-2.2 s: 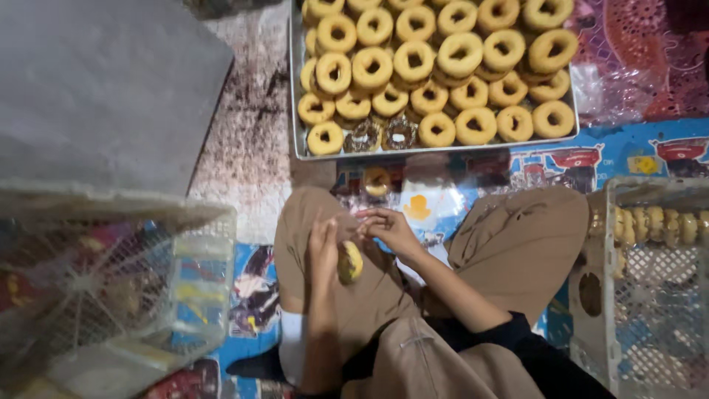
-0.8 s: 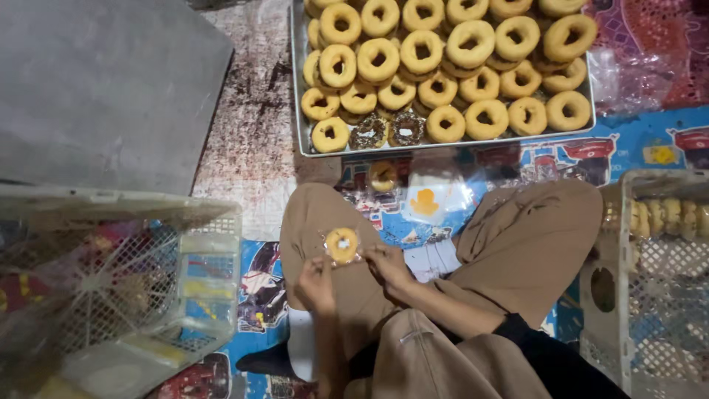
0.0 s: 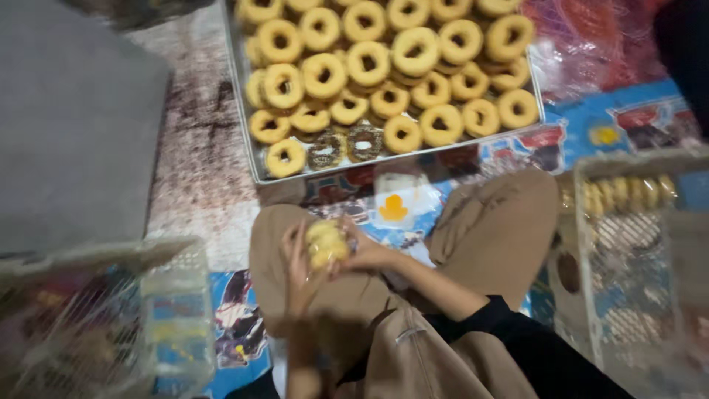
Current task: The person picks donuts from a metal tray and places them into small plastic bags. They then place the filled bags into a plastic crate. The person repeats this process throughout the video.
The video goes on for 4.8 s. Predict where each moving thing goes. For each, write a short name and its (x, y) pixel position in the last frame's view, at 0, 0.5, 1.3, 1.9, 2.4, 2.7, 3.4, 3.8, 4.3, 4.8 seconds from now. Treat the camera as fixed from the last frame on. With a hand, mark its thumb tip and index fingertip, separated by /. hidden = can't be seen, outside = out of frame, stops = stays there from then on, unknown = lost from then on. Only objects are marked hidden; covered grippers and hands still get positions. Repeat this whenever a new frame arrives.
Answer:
bagged chocolate-sprinkle donut: (329, 255) (490, 232) (615, 210) stops
stack of bagged donuts: (322, 235) (515, 211) (596, 213) stops
chocolate-sprinkle donut: (285, 157) (285, 157) (285, 157) (285, 157) (285, 157) (285, 157) (270, 170) (327, 231) (335, 223) (328, 230)
clear plastic bag with yellow logo: hidden hidden hidden hidden (380, 211) (395, 187) (240, 258) (290, 223) (305, 227) (304, 231)
left hand: (331, 263)/(305, 229) (422, 311)/(388, 233) (365, 268)/(355, 239) (352, 252)/(346, 239) (352, 245)/(348, 235) (406, 238)/(389, 210) (220, 263)/(236, 245) (274, 226)/(285, 204) (288, 222)/(296, 205) (280, 224)/(282, 200)
right hand: (339, 264)/(337, 217) (514, 229)/(521, 210) (653, 219)/(605, 206) (459, 209)/(463, 190) (388, 196)/(390, 194) (397, 236)/(395, 207) (276, 183)/(254, 161) (346, 249)/(345, 230) (356, 249)/(357, 220) (349, 251)/(346, 220)

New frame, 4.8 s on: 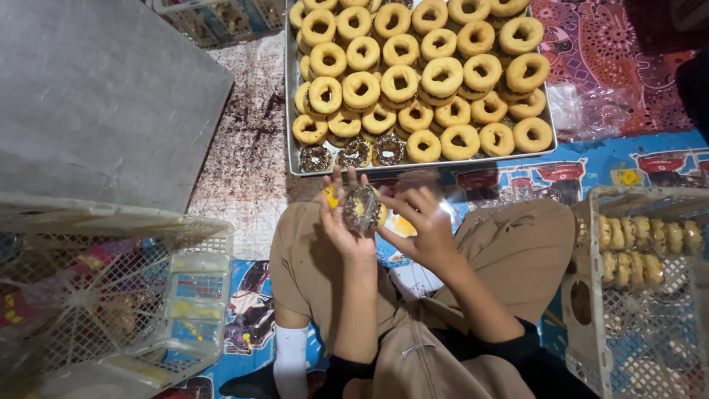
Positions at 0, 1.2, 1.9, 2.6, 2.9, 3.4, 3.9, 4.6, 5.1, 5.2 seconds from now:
chocolate-sprinkle donut: (363, 209) (411, 261) (366, 224) (339, 249) (331, 244) (349, 219) (370, 191) stops
chocolate-sprinkle donut: (423, 146) (423, 146) (423, 146) (423, 146) (423, 146) (423, 146) (423, 146) (372, 212) (391, 240) (399, 254)
clear plastic bag with yellow logo: (343, 203) (410, 257) (364, 224) (339, 247) (331, 245) (349, 219) (370, 191) stops
clear plastic bag with yellow logo: hidden hidden hidden hidden hidden hidden (390, 212) (364, 205) (389, 237) (398, 249)
left hand: (321, 196)/(327, 175) (401, 231)/(407, 233) (361, 237)/(338, 213) (310, 217)/(315, 226) (312, 247)/(309, 252) (387, 193)/(371, 193) (369, 211)/(376, 205) (342, 200)/(362, 180) (378, 216)/(381, 205) (393, 227)/(397, 219)
right hand: (380, 227)/(384, 198) (404, 225)/(405, 211) (378, 254)/(386, 209) (359, 218)/(354, 216) (358, 242)/(357, 249) (407, 209)/(410, 207) (402, 255)/(396, 231) (383, 227)/(391, 199) (384, 221)/(377, 207) (389, 217)/(392, 200)

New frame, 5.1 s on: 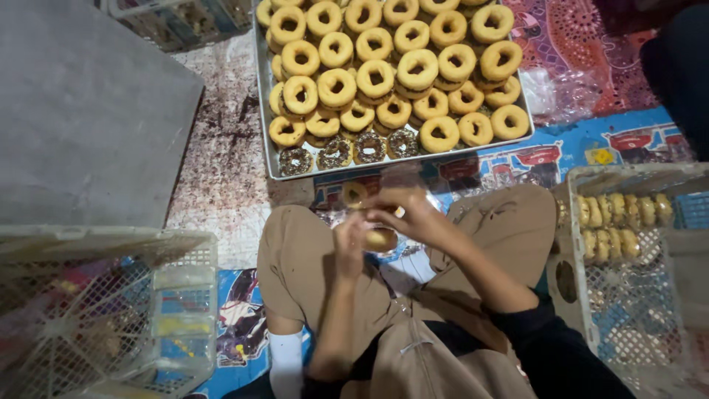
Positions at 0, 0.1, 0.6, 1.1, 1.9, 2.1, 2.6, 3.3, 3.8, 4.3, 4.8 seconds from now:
chocolate-sprinkle donut: (379, 238) (388, 252) (383, 256) (350, 214) (321, 247) (336, 205) (351, 190) stops
chocolate-sprinkle donut: (439, 134) (439, 134) (439, 134) (439, 134) (439, 134) (439, 134) (439, 134) (446, 130) (342, 191) (394, 246) (364, 243)
clear plastic bag with yellow logo: (377, 235) (386, 247) (384, 251) (350, 214) (321, 247) (336, 205) (351, 190) stops
clear plastic bag with yellow logo: hidden hidden hidden hidden hidden (384, 218) (413, 192) (343, 194) (335, 187) (390, 241) (364, 238)
left hand: (364, 215)/(367, 203) (379, 224)/(383, 217) (381, 229)/(383, 228) (352, 237)/(325, 213) (306, 253)/(304, 262) (326, 210)/(319, 217) (424, 220)/(423, 205) (322, 191)/(337, 181) (323, 193)/(338, 163) (391, 224)/(390, 219) (358, 220)/(357, 214)
right hand: (371, 220)/(362, 206) (375, 215)/(377, 198) (385, 227)/(381, 215) (369, 254)/(376, 201) (355, 246)/(351, 254) (387, 214)/(396, 201) (411, 217)/(407, 202) (448, 141)/(452, 108) (371, 208)/(376, 187) (378, 210)/(379, 192) (413, 192)/(409, 182)

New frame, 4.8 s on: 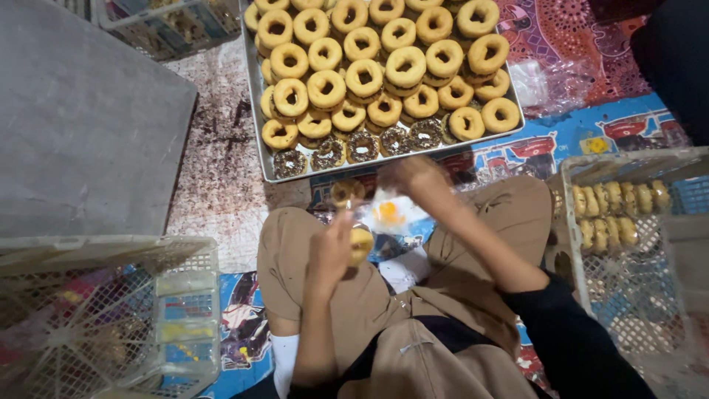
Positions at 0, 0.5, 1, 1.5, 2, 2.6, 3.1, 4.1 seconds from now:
chocolate-sprinkle donut: hidden hidden hidden hidden (363, 246) (523, 232) (646, 222) (646, 222)
chocolate-sprinkle donut: (348, 193) (348, 193) (348, 193) (357, 220) (370, 256) (535, 237) (661, 222) (661, 222)
chocolate-sprinkle donut: (356, 244) (342, 256) (304, 249) (335, 189) (373, 270) (542, 242) (676, 220) (676, 220)
clear plastic bag with yellow logo: hidden hidden hidden hidden (363, 246) (523, 232) (646, 222) (646, 222)
clear plastic bag with yellow logo: (348, 193) (348, 193) (348, 193) (357, 220) (370, 256) (535, 237) (661, 222) (661, 222)
clear plastic bag with yellow logo: (356, 239) (341, 256) (306, 251) (335, 189) (373, 270) (542, 242) (676, 220) (676, 220)
clear plastic bag with yellow logo: hidden hidden hidden hidden hidden hidden (385, 204) (343, 205)
left hand: (348, 221)/(347, 215) (320, 229)/(334, 224) (290, 255)/(290, 264) (332, 192)/(323, 195) (372, 289)/(338, 226) (393, 243)/(381, 209) (384, 216)/(372, 198) (321, 200)/(333, 194)
right hand: (401, 191)/(397, 181) (341, 248)/(332, 239) (325, 253)/(327, 263) (338, 192)/(373, 186) (364, 285)/(355, 235) (651, 212)/(684, 205) (392, 203)/(400, 193) (452, 117)/(474, 106)

